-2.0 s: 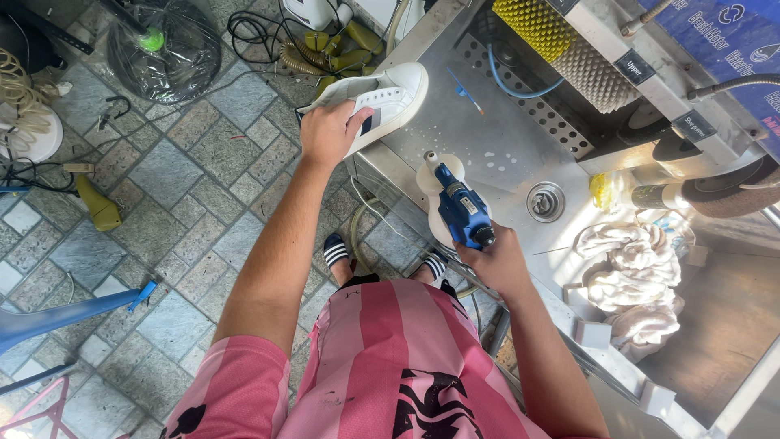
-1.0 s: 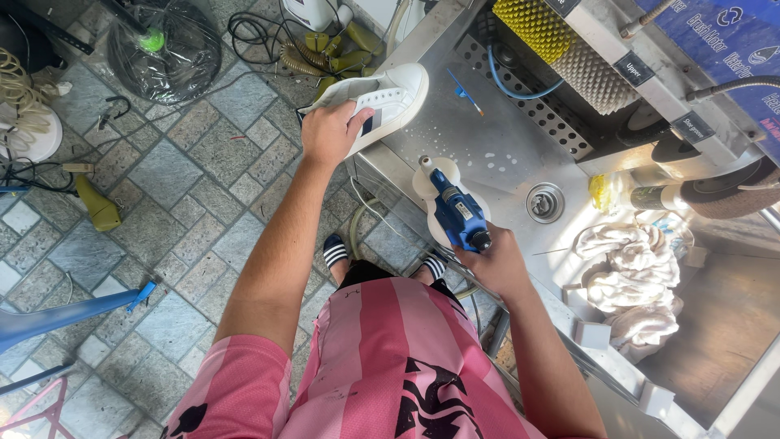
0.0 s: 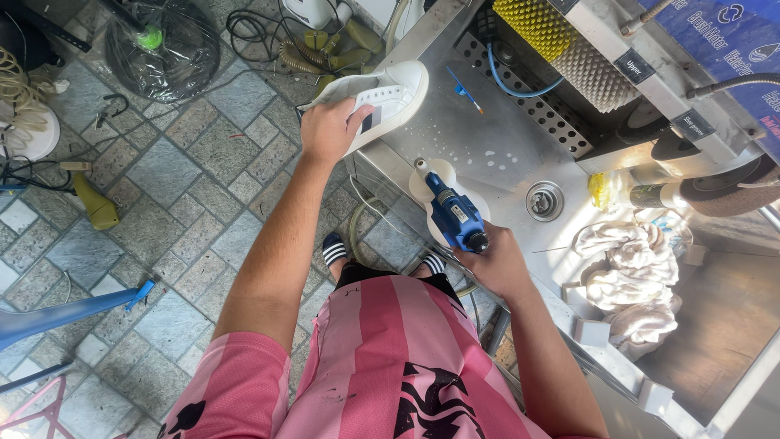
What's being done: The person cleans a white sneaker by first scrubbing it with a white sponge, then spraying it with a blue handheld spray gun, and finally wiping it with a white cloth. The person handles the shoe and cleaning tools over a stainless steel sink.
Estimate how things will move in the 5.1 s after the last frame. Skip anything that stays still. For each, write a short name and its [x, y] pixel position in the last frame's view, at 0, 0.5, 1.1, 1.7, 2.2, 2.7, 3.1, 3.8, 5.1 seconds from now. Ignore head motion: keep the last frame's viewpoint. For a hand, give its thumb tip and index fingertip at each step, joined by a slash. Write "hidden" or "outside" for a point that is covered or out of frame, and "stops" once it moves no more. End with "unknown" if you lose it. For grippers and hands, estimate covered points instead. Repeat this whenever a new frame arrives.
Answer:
white sneaker with navy stripe: [369, 105] [370, 105] [370, 105] [370, 104] [374, 95] [395, 99] stops
blue spray gun with white bottle: [452, 215] [452, 216] [452, 216] [455, 215] [463, 208] [475, 206] [468, 206] stops
left hand: [372, 108]/[353, 118] [372, 106]/[354, 117] [372, 106]/[354, 117] [372, 106]/[354, 118] [371, 93]/[352, 110] [390, 96]/[379, 93] [390, 116]/[381, 108] stops
right hand: [457, 252]/[464, 235] [457, 252]/[464, 238] [456, 252]/[462, 236] [458, 251]/[466, 240] [458, 246]/[465, 236] [465, 241]/[471, 246] [460, 240]/[469, 236] stops

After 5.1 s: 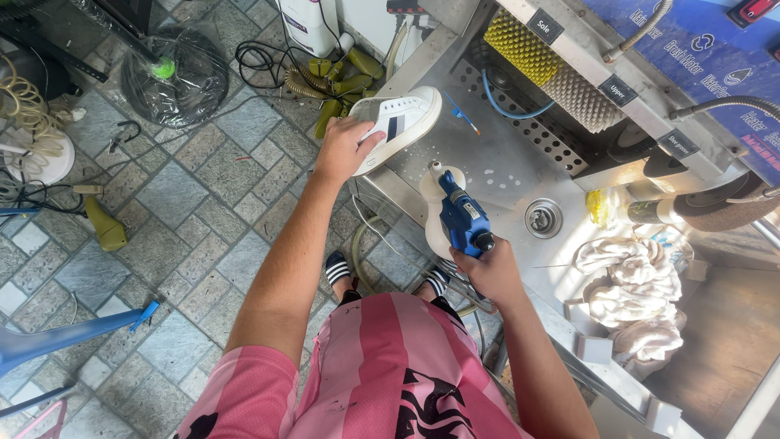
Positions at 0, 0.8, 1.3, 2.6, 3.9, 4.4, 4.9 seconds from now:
blue spray gun with white bottle: [461, 218] [457, 218] [457, 219] [450, 222] [446, 226] stops

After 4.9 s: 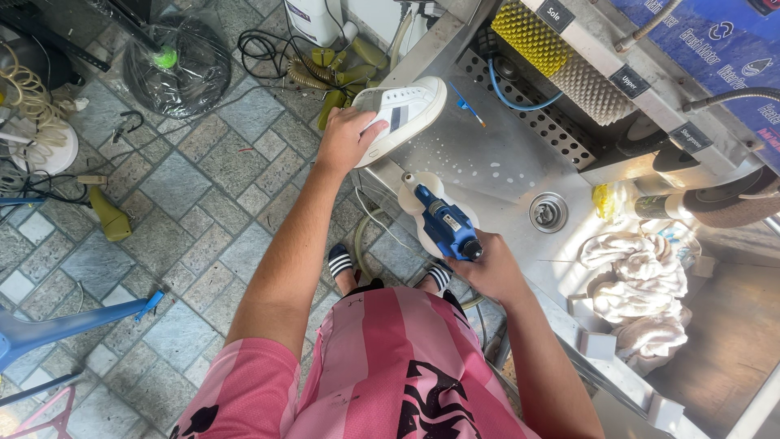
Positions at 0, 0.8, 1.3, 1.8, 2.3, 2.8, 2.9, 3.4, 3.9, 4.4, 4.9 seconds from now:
white sneaker with navy stripe: [395, 116] [389, 117] [403, 97] [383, 76] stops
blue spray gun with white bottle: [445, 226] [461, 216] [455, 211] [446, 179] [446, 177] [442, 181] stops
left hand: [385, 125]/[377, 121] [354, 150]/[350, 133] [365, 128]/[365, 116] [361, 110]/[361, 92] stops
right hand: [450, 260]/[457, 245] [453, 251]/[458, 252] [450, 246]/[457, 244] [441, 212]/[449, 213] [439, 211]/[450, 217] [436, 214]/[445, 215] stops

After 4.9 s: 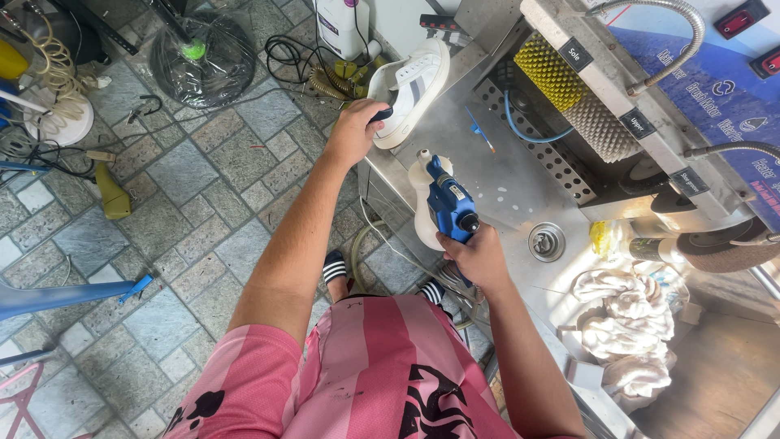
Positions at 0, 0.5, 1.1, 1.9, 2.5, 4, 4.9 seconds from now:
white sneaker with navy stripe: [409, 91] [409, 90] [410, 91] [410, 91] [411, 92] [377, 108] [379, 108]
blue spray gun with white bottle: [448, 204] [448, 204] [448, 204] [449, 204] [447, 205] [469, 223] [454, 222]
right hand: [441, 236]/[447, 235] [441, 237]/[447, 236] [441, 236]/[446, 236] [440, 235]/[447, 238] [440, 238]/[446, 238] [459, 254]/[465, 257] [448, 255]/[456, 249]

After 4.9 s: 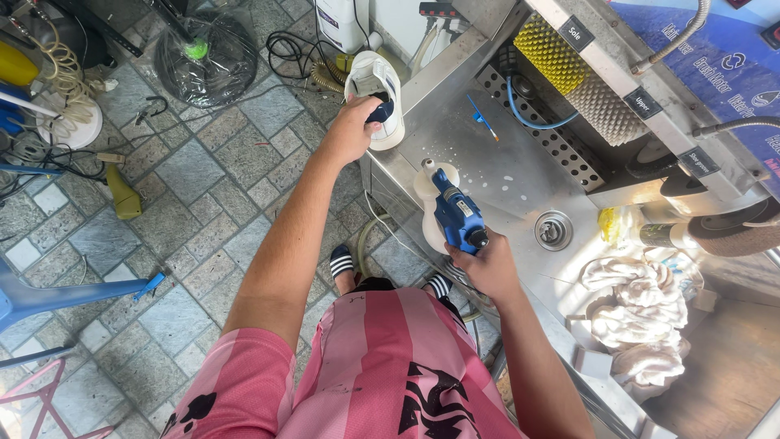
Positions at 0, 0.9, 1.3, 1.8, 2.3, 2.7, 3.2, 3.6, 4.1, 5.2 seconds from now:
white sneaker with navy stripe: [375, 100] [375, 100] [376, 100] [376, 100] [376, 99] [376, 100] [377, 100] [376, 99] [357, 110] [357, 110]
left hand: [381, 126]/[384, 106] [381, 125]/[383, 106] [382, 125]/[383, 105] [381, 125]/[383, 107] [383, 124]/[385, 107] [384, 124]/[384, 108] [384, 123]/[385, 107] [384, 123]/[385, 107] [394, 114]/[384, 93] [384, 125]/[382, 92]

